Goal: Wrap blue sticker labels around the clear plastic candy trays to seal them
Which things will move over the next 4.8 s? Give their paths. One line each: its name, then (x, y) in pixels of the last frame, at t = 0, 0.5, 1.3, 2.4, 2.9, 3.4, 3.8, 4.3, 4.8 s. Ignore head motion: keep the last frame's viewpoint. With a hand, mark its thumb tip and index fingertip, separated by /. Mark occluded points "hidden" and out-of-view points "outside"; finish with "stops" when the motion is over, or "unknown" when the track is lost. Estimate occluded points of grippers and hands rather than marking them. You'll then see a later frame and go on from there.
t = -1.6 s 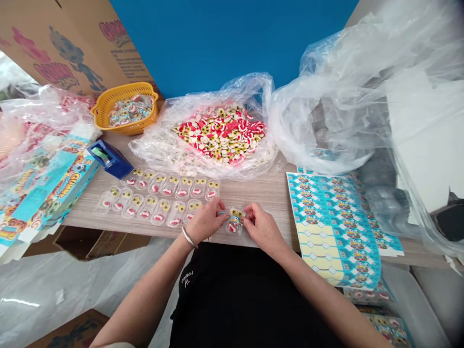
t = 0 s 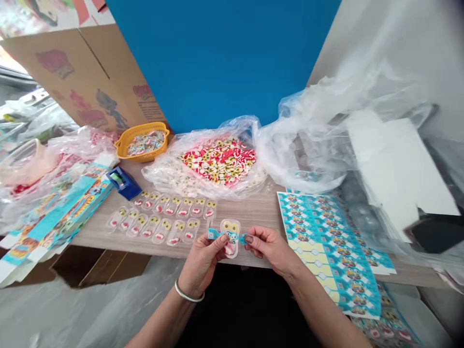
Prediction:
clear plastic candy tray: (230, 238) (264, 250) (259, 235) hidden hidden hidden hidden hidden hidden
blue sticker label: (229, 237) (257, 249) (258, 235) hidden hidden hidden hidden hidden hidden
blue and yellow sticker sheet: (324, 249) (324, 249) (324, 249) (324, 249) (330, 256) (317, 241) (306, 238) (310, 245) (310, 248)
left hand: (229, 236)/(228, 242) (260, 247)/(258, 249) (248, 228)/(244, 229) (191, 170)/(191, 178) (266, 218)/(262, 212) (299, 220)/(293, 224) (283, 236)/(273, 231) (284, 237)/(282, 236) (277, 244)/(287, 238)
right hand: (243, 237)/(247, 246) (262, 251)/(258, 245) (261, 231)/(260, 233) (247, 237)/(245, 222) (330, 245)/(333, 236) (311, 235)/(307, 224) (289, 240)/(285, 231) (284, 232)/(279, 233) (294, 225)/(291, 229)

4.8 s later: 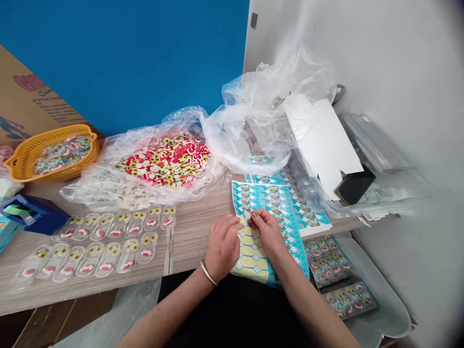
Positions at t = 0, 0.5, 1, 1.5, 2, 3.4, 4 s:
clear plastic candy tray: (167, 217) (167, 217) (168, 218) (194, 238) (196, 238) (164, 266) (196, 246)
blue sticker label: (249, 218) (227, 210) (105, 237) (180, 229) (198, 238) (164, 264) (191, 247)
left hand: (239, 235)/(247, 227) (216, 220)/(229, 220) (103, 248)/(105, 251) (170, 236)/(173, 241) (191, 239)/(190, 238) (161, 269)/(164, 267) (192, 250)/(195, 249)
right hand: (252, 213)/(251, 217) (231, 225)/(227, 224) (163, 232)/(161, 219) (193, 246)/(194, 231) (205, 233)/(205, 234) (178, 257)/(188, 260) (191, 250)/(199, 248)

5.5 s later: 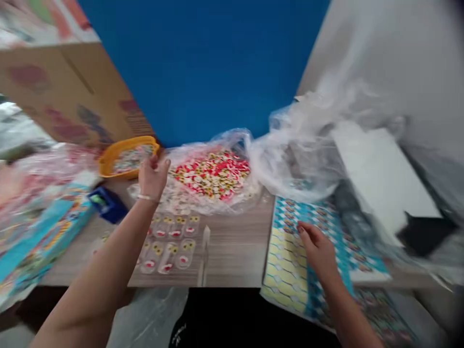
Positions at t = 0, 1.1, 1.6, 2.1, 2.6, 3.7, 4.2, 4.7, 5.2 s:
clear plastic candy tray: (185, 254) (185, 254) (185, 254) (185, 254) (185, 254) (231, 262) (238, 253) (236, 256) (225, 273)
blue sticker label: hidden hidden hidden (289, 240) (290, 229) (225, 249) (239, 262) (236, 254) (223, 271)
blue and yellow sticker sheet: (304, 256) (319, 267) (317, 266) (311, 266) (314, 259) stops
right hand: (300, 231)/(296, 226) (292, 243)/(288, 246) (286, 246)/(281, 248) (292, 237)/(290, 243) (295, 247)/(291, 245) (240, 274)/(236, 258) (247, 263)/(246, 264) (243, 255)/(243, 243) (232, 271)/(231, 261)

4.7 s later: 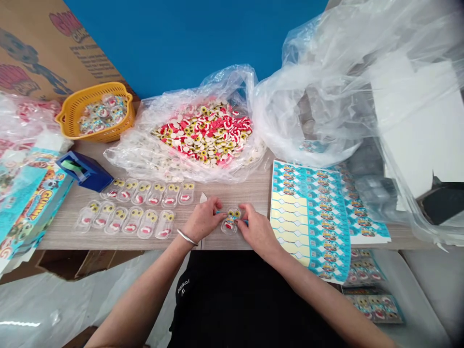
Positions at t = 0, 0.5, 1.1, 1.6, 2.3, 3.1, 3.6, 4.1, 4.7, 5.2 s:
clear plastic candy tray: (231, 221) (220, 237) (203, 243) (245, 251) (253, 220) (181, 181) hidden hidden hidden hidden
blue sticker label: (231, 219) (218, 235) (206, 241) (239, 246) (252, 222) hidden hidden hidden hidden hidden
blue sticker label: hidden hidden hidden hidden hidden hidden hidden hidden (295, 195) (347, 182)
blue and yellow sticker sheet: (310, 218) (310, 218) (310, 218) (310, 218) (310, 218) (310, 218) (309, 220) (328, 229) (320, 231) (312, 228)
left hand: (224, 214)/(221, 210) (207, 248)/(199, 257) (203, 243)/(202, 243) (243, 248)/(240, 242) (242, 223)/(236, 222) (186, 173)/(186, 178) (231, 167)/(226, 161) (296, 202)/(288, 199) (283, 209)/(281, 206) (289, 213)/(297, 209)
right hand: (239, 220)/(238, 209) (228, 235)/(226, 225) (218, 239)/(220, 227) (245, 246)/(246, 237) (256, 219)/(251, 219) (250, 216)/(243, 208) (320, 200)/(314, 197) (300, 200)/(295, 197) (299, 195)/(296, 201) (357, 184)/(347, 187)

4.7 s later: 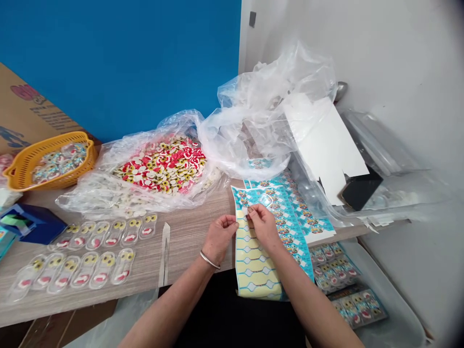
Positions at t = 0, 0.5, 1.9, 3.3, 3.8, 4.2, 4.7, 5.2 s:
clear plastic candy tray: (148, 226) (148, 226) (148, 226) (148, 226) (181, 245) (161, 274) (141, 299) (145, 267)
blue sticker label: (246, 210) (275, 192) (137, 232) (190, 246) (191, 244) (169, 276) (156, 292) (159, 261)
left hand: (239, 224)/(238, 222) (246, 227)/(253, 222) (136, 241)/(139, 243) (180, 248)/(177, 241) (183, 245)/(178, 242) (156, 290)/(151, 291) (153, 291)/(158, 294) (157, 262)/(162, 262)
right hand: (249, 209)/(248, 215) (280, 192)/(277, 196) (181, 247)/(180, 236) (200, 243)/(200, 237) (199, 242)/(190, 232) (183, 267)/(175, 257) (171, 283)/(172, 258) (171, 251)/(181, 252)

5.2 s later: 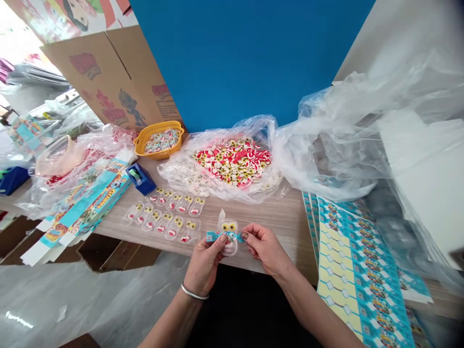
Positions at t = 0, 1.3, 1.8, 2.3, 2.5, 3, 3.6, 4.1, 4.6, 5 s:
clear plastic candy tray: (229, 238) (256, 234) (238, 225) hidden hidden hidden hidden hidden hidden hidden
blue sticker label: (227, 237) (254, 236) (240, 227) hidden hidden hidden hidden hidden hidden hidden
blue sticker label: hidden hidden hidden hidden hidden hidden hidden (307, 219) (333, 211) (276, 210)
blue and yellow sticker sheet: (355, 271) (355, 271) (355, 271) (355, 271) (355, 271) (346, 277) (348, 266) (339, 261) (330, 262) (345, 261)
left hand: (228, 237)/(228, 240) (254, 232)/(253, 233) (235, 222)/(237, 223) (213, 157)/(212, 160) (307, 226)/(304, 233) (307, 218)/(301, 214) (310, 232)/(303, 228) (307, 231)/(305, 227) (296, 236)/(307, 234) (266, 219)/(269, 223)
right hand: (240, 233)/(243, 238) (260, 231)/(257, 232) (244, 225)/(243, 222) (373, 218)/(368, 217) (389, 217)/(382, 220) (370, 269)/(358, 253) (307, 226)/(300, 221) (307, 219)/(303, 222) (332, 213)/(329, 214) (272, 236)/(263, 227)

